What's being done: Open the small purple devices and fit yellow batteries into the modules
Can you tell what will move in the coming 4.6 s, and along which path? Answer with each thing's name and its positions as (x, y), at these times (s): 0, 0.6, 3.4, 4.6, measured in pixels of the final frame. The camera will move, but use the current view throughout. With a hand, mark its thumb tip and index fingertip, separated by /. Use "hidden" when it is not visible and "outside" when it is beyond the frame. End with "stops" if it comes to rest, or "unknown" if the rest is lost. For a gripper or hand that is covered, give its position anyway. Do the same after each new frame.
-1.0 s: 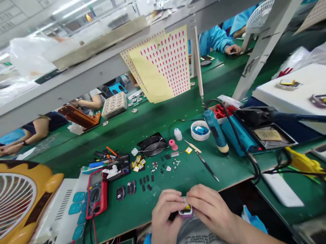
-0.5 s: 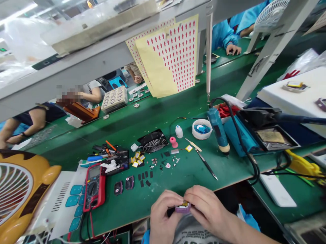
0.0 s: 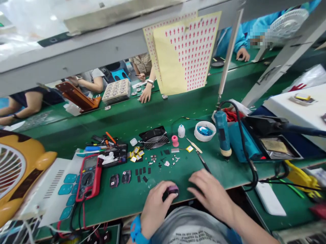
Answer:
black tweezers: (203, 162) (198, 175) hidden (189, 170)
left hand: (171, 193)/(177, 190) (170, 196)/(177, 181) (176, 196)/(181, 200) (163, 184)/(167, 184)
right hand: (189, 182)/(188, 185) (192, 176)/(189, 176) (182, 202)/(178, 201) (175, 169)/(172, 170)

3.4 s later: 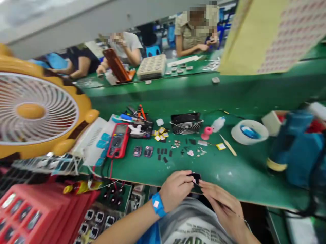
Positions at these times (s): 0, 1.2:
left hand: (194, 184)/(197, 190) (183, 169)/(188, 170)
right hand: (202, 193)/(198, 190) (203, 160)/(197, 159)

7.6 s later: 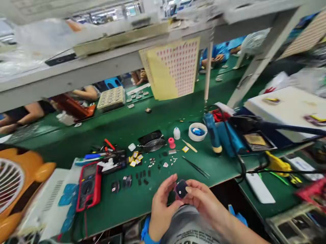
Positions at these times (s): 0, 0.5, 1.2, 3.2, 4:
small purple device: (181, 189) (162, 194) (164, 200) (172, 212) (163, 201)
black tweezers: (196, 167) (196, 167) (196, 167) hidden (186, 170)
left hand: (183, 202)/(173, 180) (156, 195)/(163, 182) (162, 197)/(165, 189) (165, 212)/(171, 198) (156, 200)/(162, 189)
right hand: (185, 189)/(182, 190) (172, 208)/(169, 206) (172, 204)/(161, 209) unknown

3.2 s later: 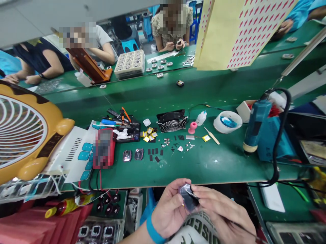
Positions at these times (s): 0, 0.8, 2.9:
small purple device: (188, 197) (174, 181) hidden
black tweezers: hidden (199, 158) (216, 155)
left hand: (183, 197)/(185, 183) (169, 179)/(173, 170) unknown

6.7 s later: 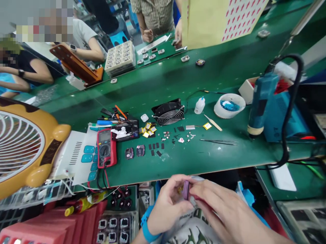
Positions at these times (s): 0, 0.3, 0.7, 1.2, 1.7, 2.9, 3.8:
small purple device: (186, 190) (184, 192) (185, 193) (187, 183) (181, 177) (203, 218) (207, 220)
pink suction tool: hidden hidden (193, 197) (202, 180) (190, 155) (197, 120) (197, 120)
left hand: (197, 208)/(192, 181) (194, 217)/(187, 183) (195, 216)/(188, 185) (198, 195)/(189, 176) (185, 176)/(182, 169) outside/(202, 208) outside/(207, 213)

